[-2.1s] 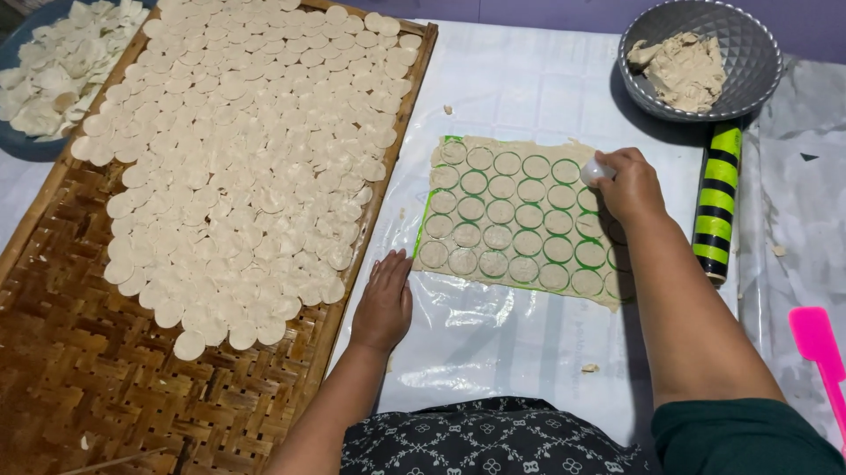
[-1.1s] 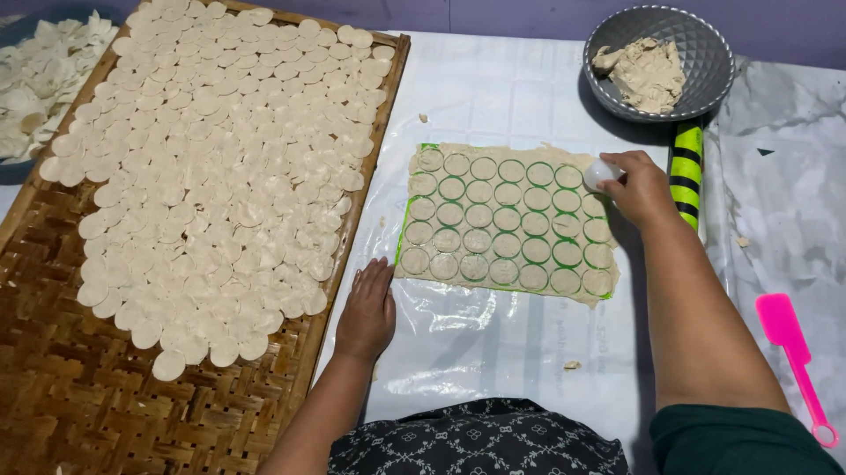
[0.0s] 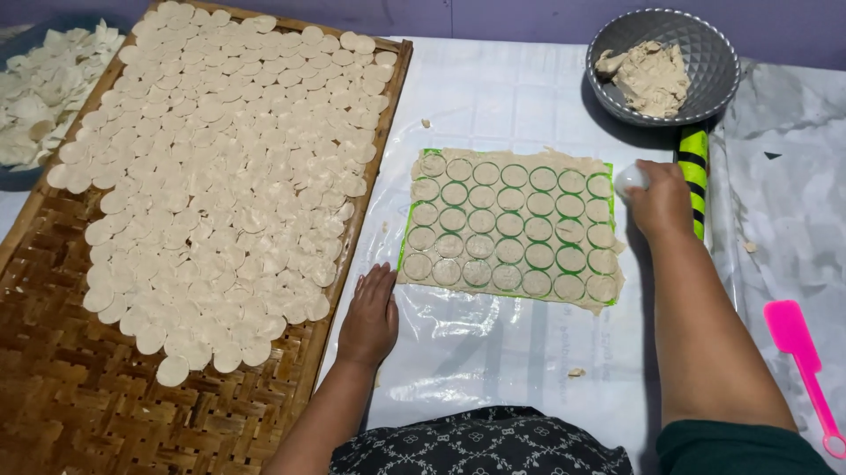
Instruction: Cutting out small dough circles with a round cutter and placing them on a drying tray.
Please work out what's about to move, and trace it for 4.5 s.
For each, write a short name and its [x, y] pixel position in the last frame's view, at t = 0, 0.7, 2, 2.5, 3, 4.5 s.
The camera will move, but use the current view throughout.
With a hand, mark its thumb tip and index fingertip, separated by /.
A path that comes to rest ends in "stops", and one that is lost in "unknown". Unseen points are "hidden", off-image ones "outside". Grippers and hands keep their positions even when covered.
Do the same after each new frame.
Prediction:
small white round cutter: [629, 181] [643, 161] stops
clump of beige dough scraps: hidden [571, 159] [470, 145] [405, 145] [383, 267] [453, 289]
left hand: [391, 298]/[393, 272] [392, 297]/[394, 271] [390, 298]/[391, 271] [389, 296]/[390, 272] [377, 297]/[364, 260] [381, 295]/[373, 259]
right hand: [631, 190]/[637, 162] [598, 160]/[602, 154] [473, 149]/[477, 138] [413, 144]/[410, 139] [390, 280]/[390, 270] [450, 290]/[461, 283]

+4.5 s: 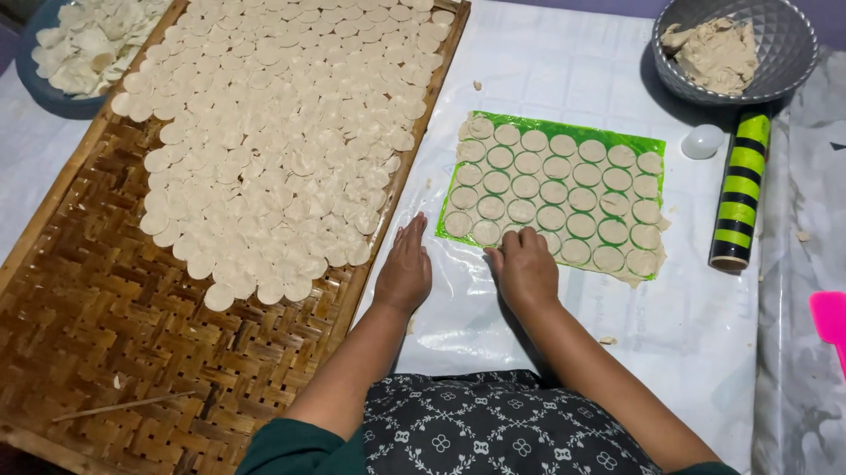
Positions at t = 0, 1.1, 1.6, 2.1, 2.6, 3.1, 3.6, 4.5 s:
clump of beige dough scraps: [494, 251] [582, 258] [627, 273] [602, 263] [635, 272] [695, 266] [672, 251] [674, 215]
right hand: [491, 251]/[504, 245] [584, 262]/[587, 261] [614, 272]/[622, 269] [599, 266]/[604, 264] [625, 268]/[639, 269] [695, 263]/[697, 262] [680, 248]/[679, 240] [681, 220]/[690, 208]

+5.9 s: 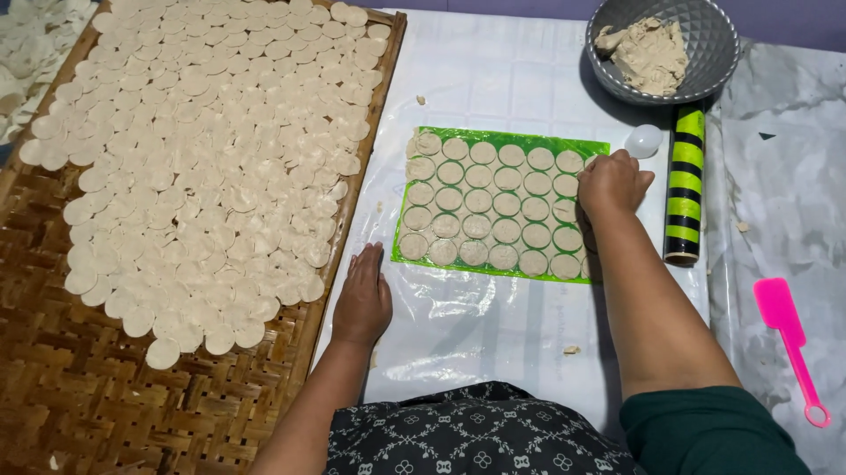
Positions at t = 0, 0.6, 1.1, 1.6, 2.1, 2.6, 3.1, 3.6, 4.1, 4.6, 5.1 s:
clump of beige dough scraps: [588, 164] [622, 187] [637, 205] [553, 251] [593, 228] [541, 224] [569, 192] [567, 164] [591, 152] [584, 195] [616, 199]
right hand: [583, 173]/[590, 173] [623, 195]/[628, 186] [637, 206]/[652, 200] [556, 249]/[566, 241] [599, 232]/[601, 232] [543, 219]/[551, 217] [575, 187]/[578, 185] [564, 161]/[567, 166] [597, 150]/[596, 147] [590, 190]/[597, 187] [623, 192]/[620, 195]

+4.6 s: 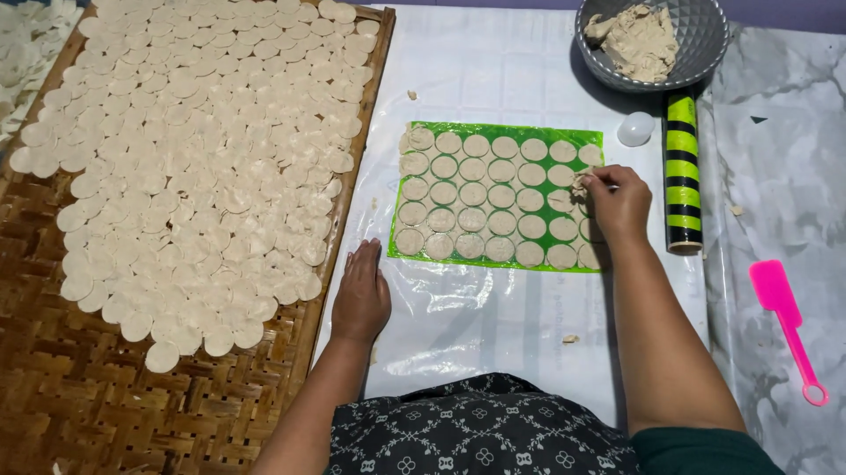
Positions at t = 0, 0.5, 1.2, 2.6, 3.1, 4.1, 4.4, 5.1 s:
clump of beige dough scraps: [582, 185] [614, 187] [629, 184] [575, 239] [611, 209] [516, 224] [523, 204] [543, 207]
right hand: [587, 179]/[594, 176] [621, 180]/[618, 184] [642, 176]/[637, 176] [583, 237]/[586, 230] [616, 213]/[613, 203] [520, 219]/[525, 212] [524, 200]/[530, 196] [546, 203]/[543, 203]

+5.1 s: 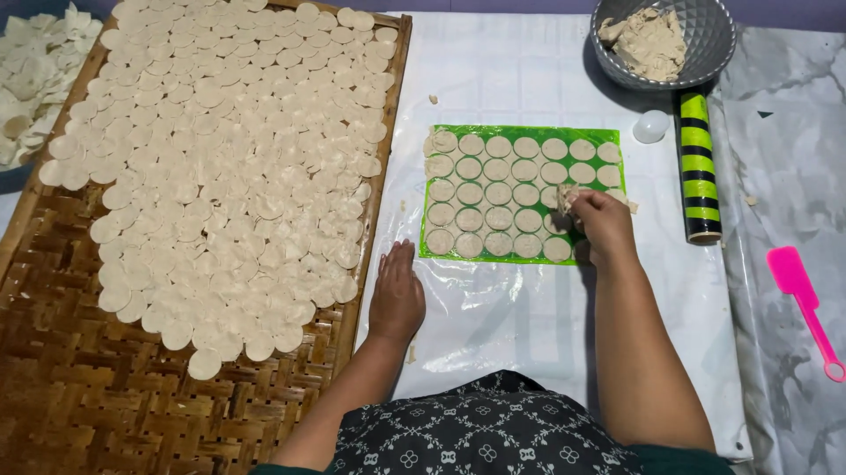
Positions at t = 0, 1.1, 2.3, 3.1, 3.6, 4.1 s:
clump of beige dough scraps: [568, 201] [536, 189] [551, 126] [542, 154] [540, 164] [513, 188]
right hand: [572, 196]/[568, 197] [546, 179]/[552, 176] [558, 125]/[555, 124] [547, 149]/[549, 150] [549, 156]/[550, 155] [520, 178]/[523, 174]

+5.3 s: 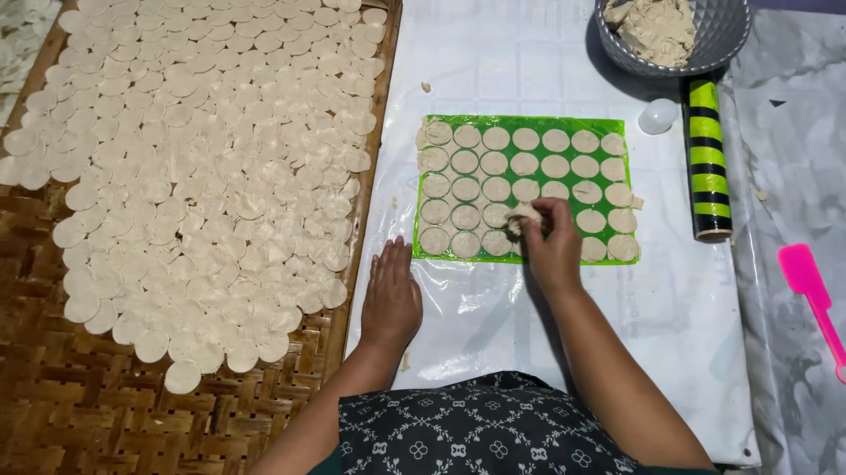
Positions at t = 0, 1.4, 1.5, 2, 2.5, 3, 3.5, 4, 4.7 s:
clump of beige dough scraps: [521, 220] [520, 196] [490, 194] [513, 148] [482, 204] [478, 180] [480, 154] [510, 106] [467, 184]
left hand: [410, 279]/[405, 245] [409, 276]/[407, 244] [409, 276]/[407, 243] [410, 276]/[407, 243] [411, 274]/[407, 242] [411, 275]/[406, 242] [412, 274]/[406, 241] [411, 272]/[406, 242] [469, 222]/[438, 188]
right hand: [527, 217]/[536, 206] [521, 190]/[521, 184] [494, 188]/[495, 182] [515, 147]/[511, 145] [486, 197]/[486, 191] [482, 179]/[479, 169] [483, 147]/[480, 139] [520, 97]/[511, 99] [483, 177]/[471, 177]

